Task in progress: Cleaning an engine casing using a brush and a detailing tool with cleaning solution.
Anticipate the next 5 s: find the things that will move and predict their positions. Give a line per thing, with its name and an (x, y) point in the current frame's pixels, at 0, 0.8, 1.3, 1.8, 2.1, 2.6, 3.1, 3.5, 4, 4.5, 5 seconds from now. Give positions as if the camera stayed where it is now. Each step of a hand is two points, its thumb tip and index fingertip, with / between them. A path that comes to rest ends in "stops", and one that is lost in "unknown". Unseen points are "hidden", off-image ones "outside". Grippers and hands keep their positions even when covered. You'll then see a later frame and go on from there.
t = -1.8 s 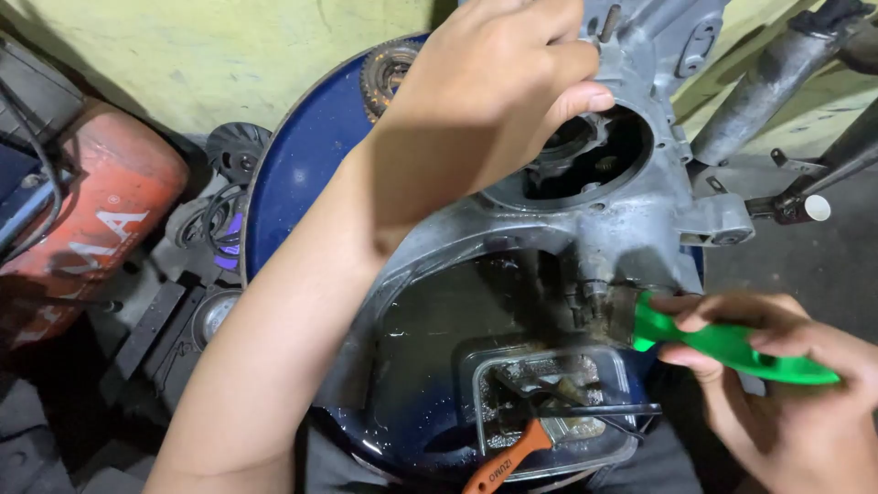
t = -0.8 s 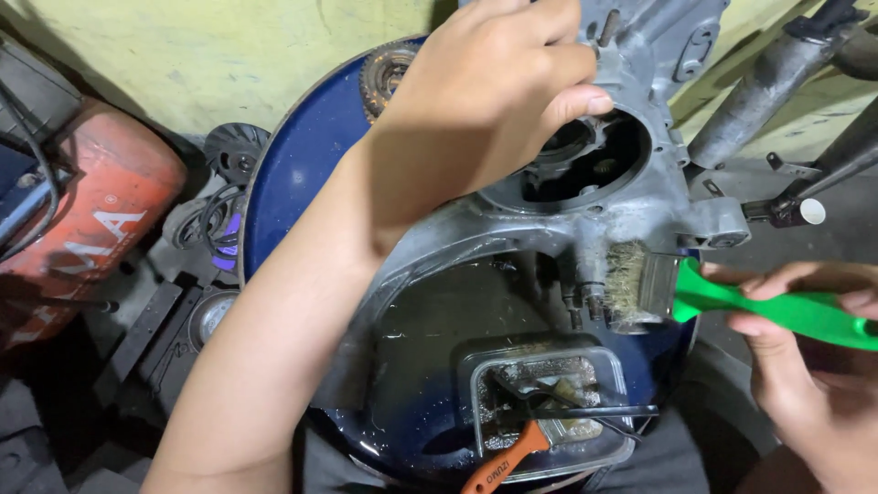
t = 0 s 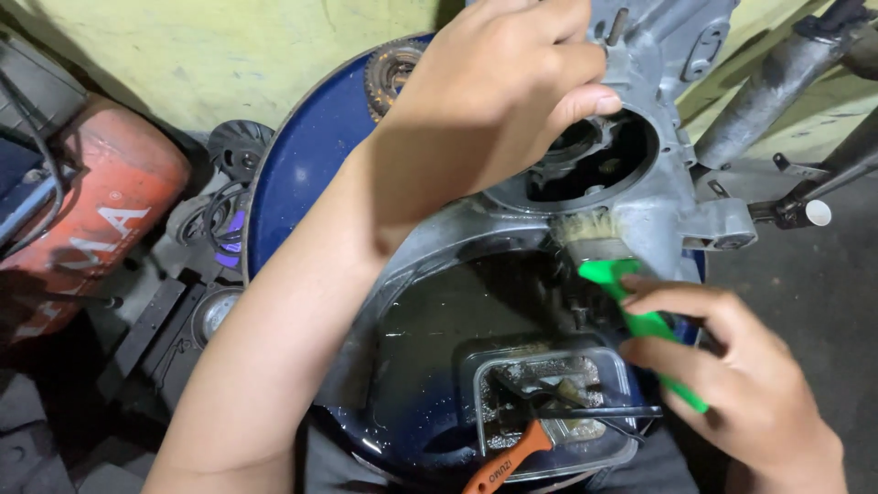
green-handled paintbrush: (634, 302) (739, 312) (720, 345) (664, 300) (626, 304) (492, 301) (522, 303) (454, 342) (449, 334) (466, 327) (723, 268)
right hand: (663, 357)/(630, 348) (754, 341)/(772, 345) (718, 408)/(731, 400) (681, 351)/(661, 352) (616, 354)/(623, 332) (507, 383)/(482, 326) (522, 360)/(510, 353) (463, 403)/(484, 424) (466, 401)/(449, 373) (464, 384)/(488, 399) (736, 280)/(767, 284)

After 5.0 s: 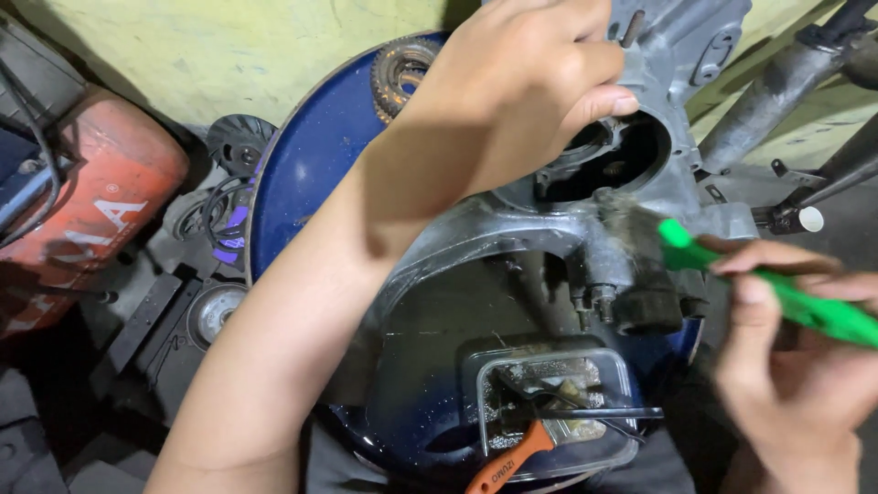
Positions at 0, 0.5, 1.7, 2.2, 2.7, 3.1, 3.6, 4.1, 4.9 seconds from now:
green-handled paintbrush: (734, 270) (752, 348) (745, 313) (734, 338) (790, 255) (727, 263) (734, 258) (755, 246) (745, 241)
right hand: (746, 283)/(778, 287) (796, 356)/(790, 340) (779, 318)/(765, 331) (728, 338)/(743, 348) (866, 271)/(838, 250) (750, 277)/(828, 287) (760, 267)/(837, 278) (803, 255)/(803, 243) (781, 243)/(788, 234)

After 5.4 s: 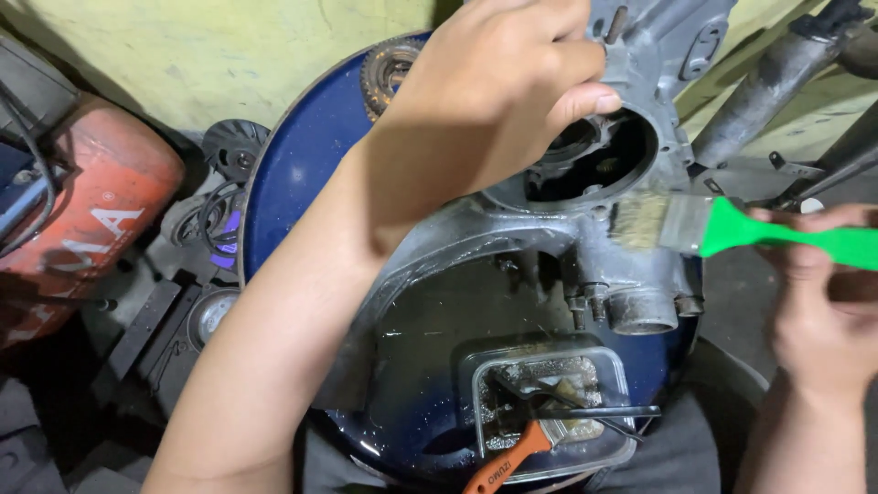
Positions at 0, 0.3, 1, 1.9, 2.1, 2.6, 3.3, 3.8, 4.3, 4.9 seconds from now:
green-handled paintbrush: (757, 232) (770, 230) (778, 241) (741, 251) (759, 246) (738, 257) (769, 251) (731, 267) (709, 278) (756, 241)
left hand: (609, 97)/(549, 95) (613, 102)/(553, 96) (611, 99)/(563, 100) (608, 101)/(565, 93) (611, 99)/(564, 96) (604, 97)/(558, 96) (612, 91)/(572, 88) stops
right hand: (803, 241)/(803, 226) (835, 259)/(823, 233) (817, 272)/outside (759, 259)/(841, 261) (792, 257)/(863, 260) (748, 281)/(833, 272) (792, 272)/(876, 283) (758, 278)/(840, 270) (713, 301)/(796, 305) (786, 246)/(877, 229)

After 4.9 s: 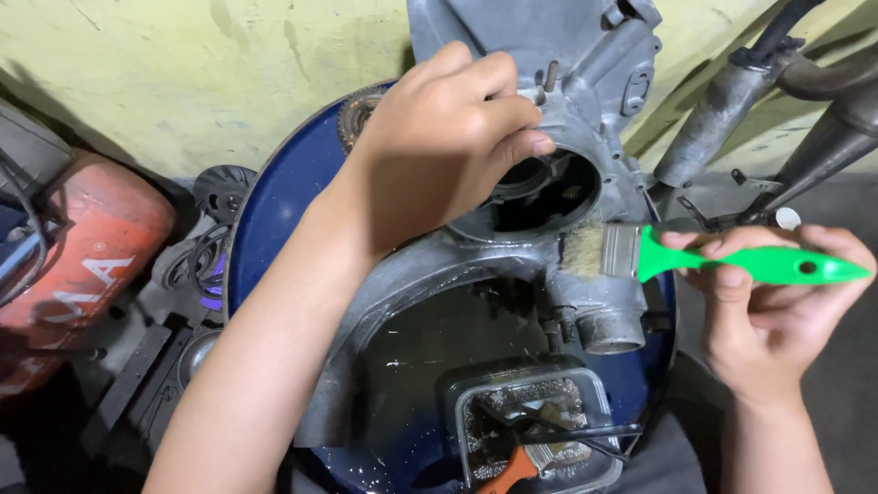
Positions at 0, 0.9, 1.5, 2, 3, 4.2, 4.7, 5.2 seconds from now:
green-handled paintbrush: (700, 261) (722, 262) (688, 285) (689, 279) (697, 257) (658, 295) (510, 342) (526, 330)
left hand: (544, 137)/(515, 133) (546, 138)/(508, 136) (545, 141)/(504, 143) (545, 137)/(509, 135) (546, 141)/(503, 140) (549, 140)/(500, 149) (548, 141)/(503, 143) (547, 140)/(507, 138)
right hand: (725, 264)/(800, 246) (765, 277)/(838, 248) (718, 295)/(782, 266) (719, 281)/(785, 268) (733, 257)/(802, 219) (674, 309)/(755, 318) (501, 388)/(515, 356) (510, 369)/(520, 343)

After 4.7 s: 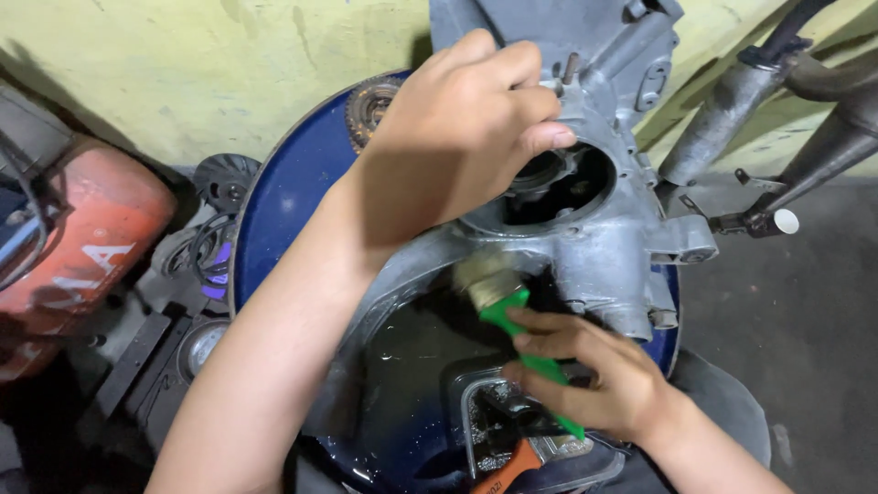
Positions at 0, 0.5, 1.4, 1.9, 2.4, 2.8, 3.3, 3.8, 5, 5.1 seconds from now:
green-handled paintbrush: (521, 336) (537, 324) (499, 316) (597, 353) (517, 329) (502, 345) (655, 305) (619, 346) (608, 314) (612, 324)
right hand: (512, 382)/(526, 350) (519, 364)/(531, 338) (499, 363)/(488, 345) (603, 402)/(585, 388) (520, 359)/(503, 354) (502, 383)/(491, 379) (646, 329)/(659, 331) (613, 390)/(591, 372) (586, 345)/(579, 354) (592, 359)/(591, 362)

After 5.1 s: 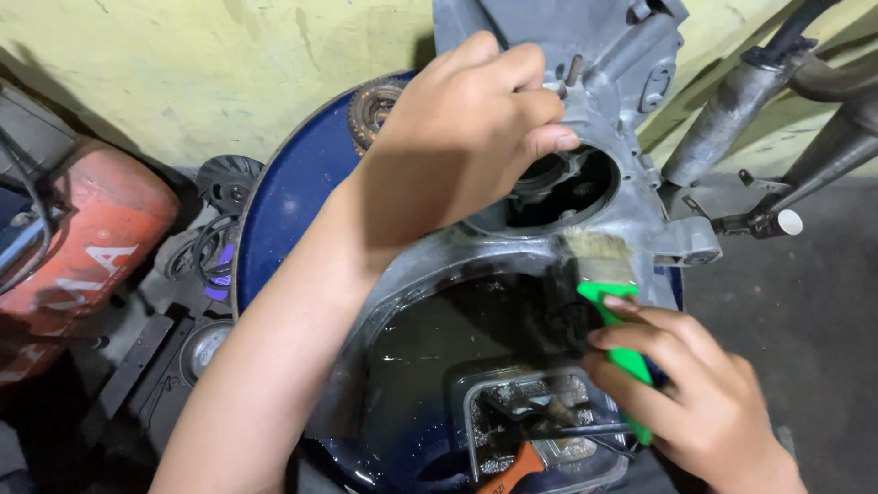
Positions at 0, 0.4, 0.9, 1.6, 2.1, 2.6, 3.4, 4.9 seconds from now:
green-handled paintbrush: (616, 325) (605, 325) (583, 348) (657, 306) (674, 305) (707, 299) (757, 270) (709, 265)
right hand: (596, 361)/(594, 364) (580, 358)/(576, 368) (560, 390)/(557, 372) (651, 336)/(637, 331) (672, 337)/(675, 336) (726, 321)/(795, 322) (821, 264)/(812, 254) (735, 270)/(793, 260)

